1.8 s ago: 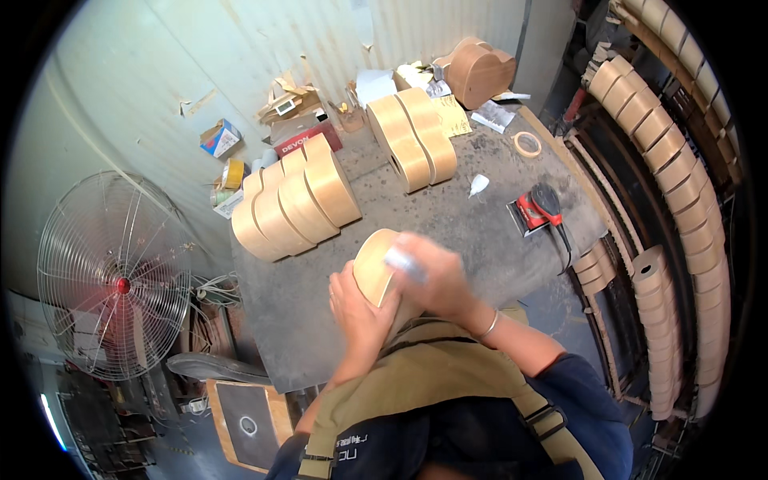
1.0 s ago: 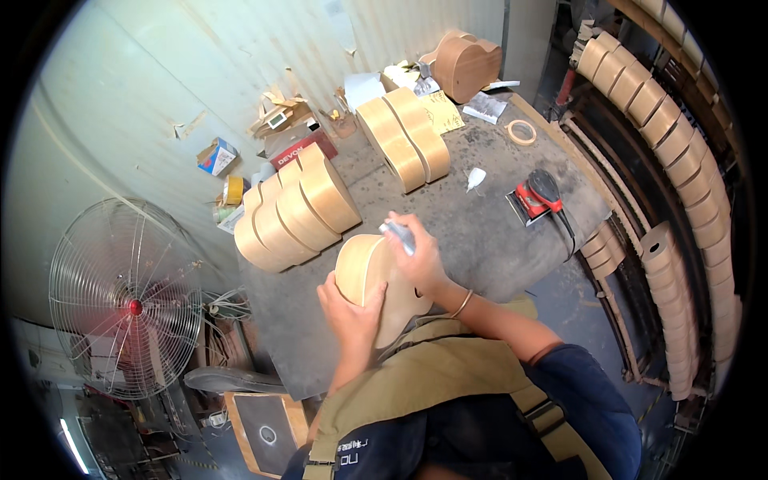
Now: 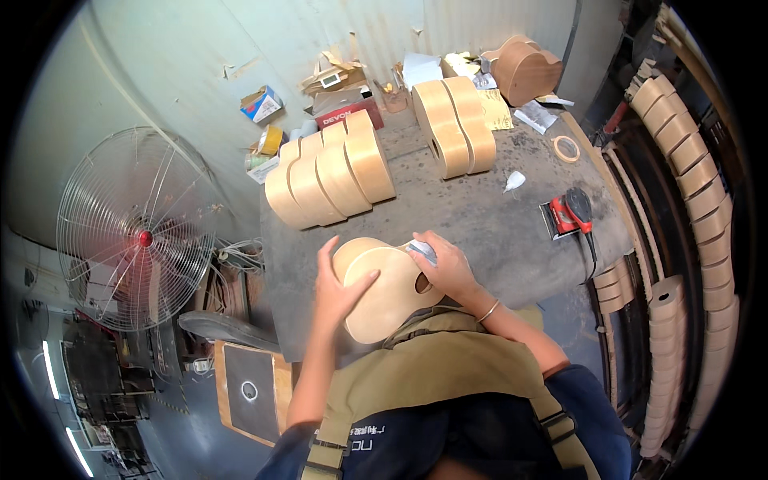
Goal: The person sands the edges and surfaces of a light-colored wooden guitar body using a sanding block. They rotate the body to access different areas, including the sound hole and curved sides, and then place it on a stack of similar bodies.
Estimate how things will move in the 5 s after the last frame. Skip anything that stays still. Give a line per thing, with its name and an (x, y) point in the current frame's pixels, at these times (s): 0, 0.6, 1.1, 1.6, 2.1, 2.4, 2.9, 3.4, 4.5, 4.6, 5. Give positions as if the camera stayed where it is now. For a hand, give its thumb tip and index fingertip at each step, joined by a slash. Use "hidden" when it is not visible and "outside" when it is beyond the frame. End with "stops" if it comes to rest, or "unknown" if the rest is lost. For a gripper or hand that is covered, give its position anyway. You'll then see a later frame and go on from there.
light wooden guitar body: (384, 288) (420, 265) (423, 263) (417, 262) (421, 263) (423, 263) (420, 264) stops
gray sanding block: (421, 252) (432, 231) (423, 239) (425, 231) (432, 227) (426, 229) (419, 235) (413, 241) (448, 216) (458, 208) (464, 215)
left hand: (374, 273)/(337, 243) (412, 268)/(391, 235) (408, 269)/(387, 237) (401, 266)/(380, 234) (409, 268)/(387, 235) (410, 265)/(388, 233) (406, 267)/(384, 234) (396, 263)/(373, 234) (398, 267)/(379, 235) stops
right hand: (415, 253)/(418, 237) (426, 231)/(429, 222) (416, 237)/(420, 223) (419, 226)/(425, 218) (427, 222)/(427, 219) (419, 224)/(414, 225) (408, 238)/(411, 224) (404, 243)/(410, 219) (442, 215)/(447, 207) (449, 208)/(454, 203) (454, 213)/(458, 207)

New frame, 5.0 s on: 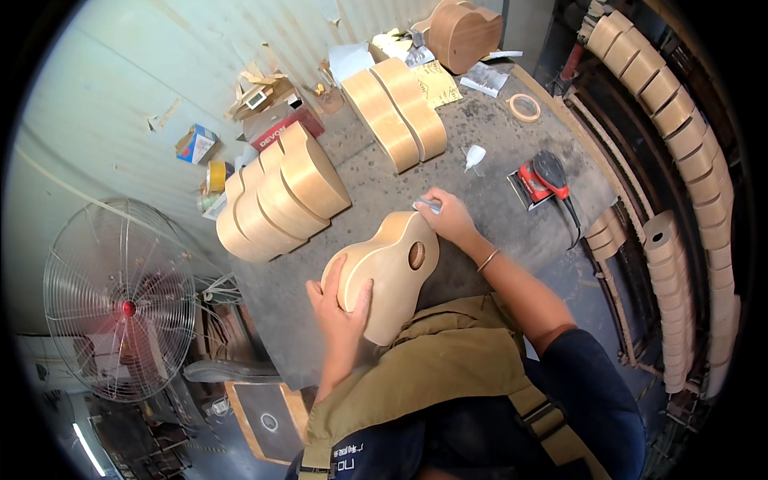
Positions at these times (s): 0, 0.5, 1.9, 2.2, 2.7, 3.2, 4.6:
gray sanding block: (427, 206) (411, 218) (351, 274) (383, 240) (402, 210) (413, 221) (382, 218)
left hand: (369, 286)/(342, 258) (362, 288)/(336, 260) (363, 288)/(336, 261) (364, 282)/(332, 256) (361, 285)/(331, 257) (375, 299)/(354, 253) (384, 256)/(347, 235)
right hand: (416, 207)/(420, 199) (405, 216)/(408, 203) (349, 278)/(343, 251) (375, 242)/(377, 221) (394, 213)/(400, 199) (401, 220)/(407, 213) (364, 242)/(361, 208)

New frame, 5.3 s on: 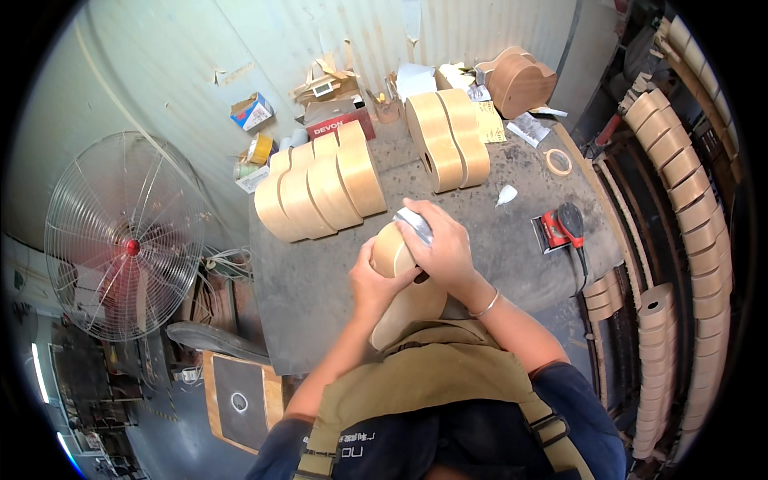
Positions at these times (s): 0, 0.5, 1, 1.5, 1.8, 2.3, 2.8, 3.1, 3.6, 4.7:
light wooden guitar body: (403, 278) (404, 275) (394, 277) (441, 259) (403, 280) (419, 264) (415, 268) (409, 266) (404, 276) (434, 251)
gray sanding block: (414, 224) (395, 254) (467, 231) (488, 208) (428, 274) (427, 280) (431, 250) (448, 218) (407, 261) (442, 251)
left hand: (406, 261)/(382, 238) (404, 261)/(377, 236) (390, 265)/(367, 237) (429, 281)/(422, 229) (394, 268)/(378, 243) (413, 286)/(384, 250) (403, 289)/(394, 257) (382, 290)/(373, 261) (376, 302)/(367, 271) (433, 263)/(397, 224)
right hand: (401, 239)/(405, 209) (392, 260)/(390, 234) (461, 228)/(466, 210) (493, 203)/(486, 189) (430, 268)/(429, 253) (424, 281)/(428, 253) (427, 250)/(430, 228) (440, 215)/(444, 209) (409, 256)/(410, 233) (449, 230)/(453, 209)

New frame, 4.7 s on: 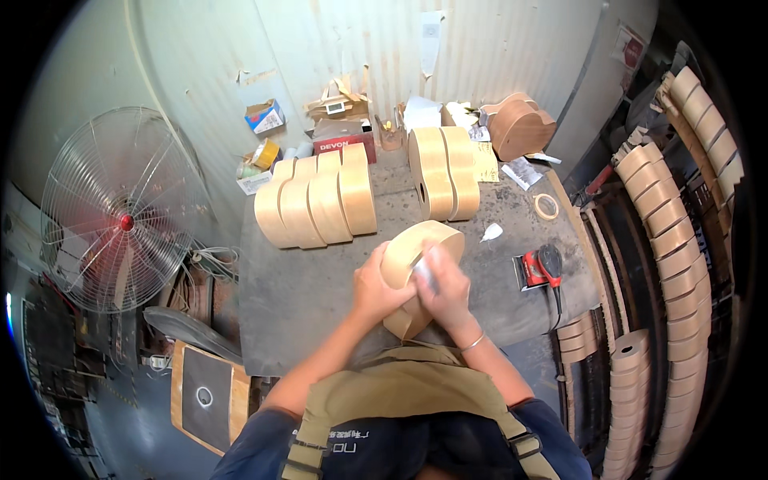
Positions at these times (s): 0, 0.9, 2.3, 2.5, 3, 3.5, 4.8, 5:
light wooden guitar body: (418, 274) (367, 313) (379, 294) (381, 294) (382, 295) (393, 273) (382, 178) (386, 182)
gray sanding block: (425, 275) (391, 273) (415, 252) (424, 246) (429, 249) (463, 291) stops
left hand: (414, 284)/(386, 244) (378, 294)/(350, 266) (370, 306)/(341, 266) (366, 305)/(339, 265) (368, 311)/(343, 268) (402, 285)/(367, 245) (401, 191)/(381, 169) (422, 208)/(397, 183)
right hand: (434, 256)/(440, 237) (384, 272)/(386, 255) (409, 252)/(415, 241) (417, 243)/(422, 238) (424, 244)/(425, 245) (459, 291)/(468, 278) stops

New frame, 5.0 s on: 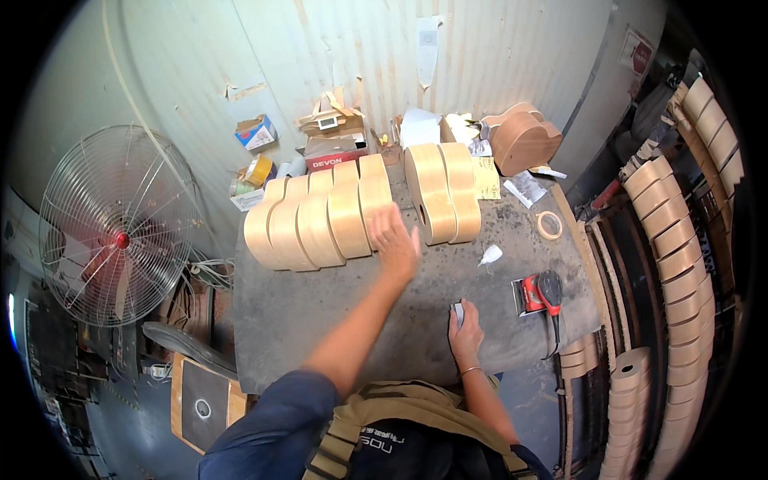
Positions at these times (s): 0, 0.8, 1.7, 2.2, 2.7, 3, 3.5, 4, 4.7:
gray sanding block: (458, 314) (492, 319) (478, 323) (452, 331) (440, 319) (437, 311) (429, 306) (429, 309) (405, 295)
light wooden guitar body: (430, 193) (409, 324) (387, 338) (400, 343) (397, 339) (398, 336) (399, 331) (402, 333) (393, 328)
left hand: (416, 229)/(389, 204) (400, 357)/(390, 343) (357, 331)/(351, 284) (404, 343)/(394, 295) (403, 338)/(374, 287) (403, 333)/(371, 284) (405, 326)/(375, 280) (411, 323)/(388, 282) (401, 306)/(374, 264)
right hand: (453, 314)/(464, 301) (494, 316)/(498, 313) (495, 313)/(478, 302) (442, 336)/(461, 308) (434, 317)/(443, 295) (428, 309)/(438, 288) (419, 306)/(427, 283) (418, 308)/(427, 287) (398, 293)/(406, 272)

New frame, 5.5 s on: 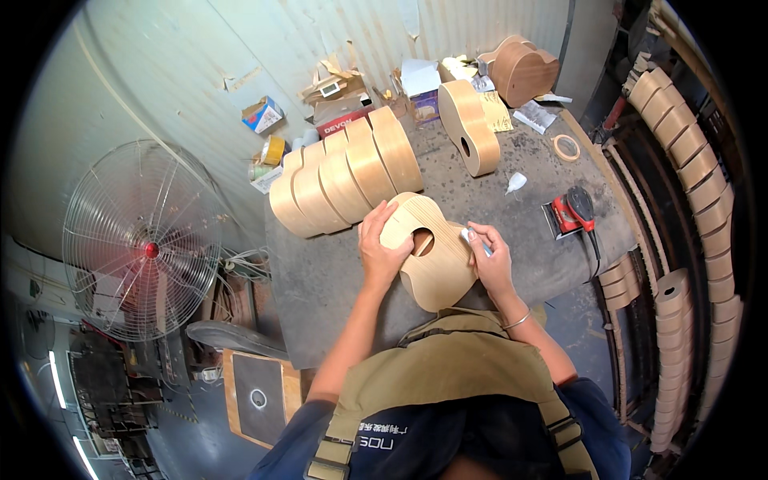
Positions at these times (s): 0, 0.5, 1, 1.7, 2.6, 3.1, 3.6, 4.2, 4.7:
gray sanding block: (476, 242) (486, 244) (483, 245) (488, 247) (514, 240) (512, 242) (514, 237) (505, 225) (516, 229)
light wooden guitar body: (430, 252) (441, 266) (442, 263) (442, 263) (443, 267) (448, 284) (445, 280) (448, 268) (452, 272)
left hand: (408, 237)/(394, 206) (423, 240)/(426, 206) (426, 240)/(429, 205) (427, 240)/(431, 204) (426, 235)/(428, 208) (434, 247)/(434, 224) (434, 243)/(436, 219) (440, 239)/(435, 214) (450, 240)/(443, 216)
right hand: (470, 234)/(468, 227) (483, 235)/(479, 229) (479, 238)/(476, 233) (485, 239)/(481, 234) (509, 249)/(519, 229) (508, 249)/(518, 227) (508, 244)/(520, 223) (502, 224)/(510, 198) (399, 104)/(399, 104)

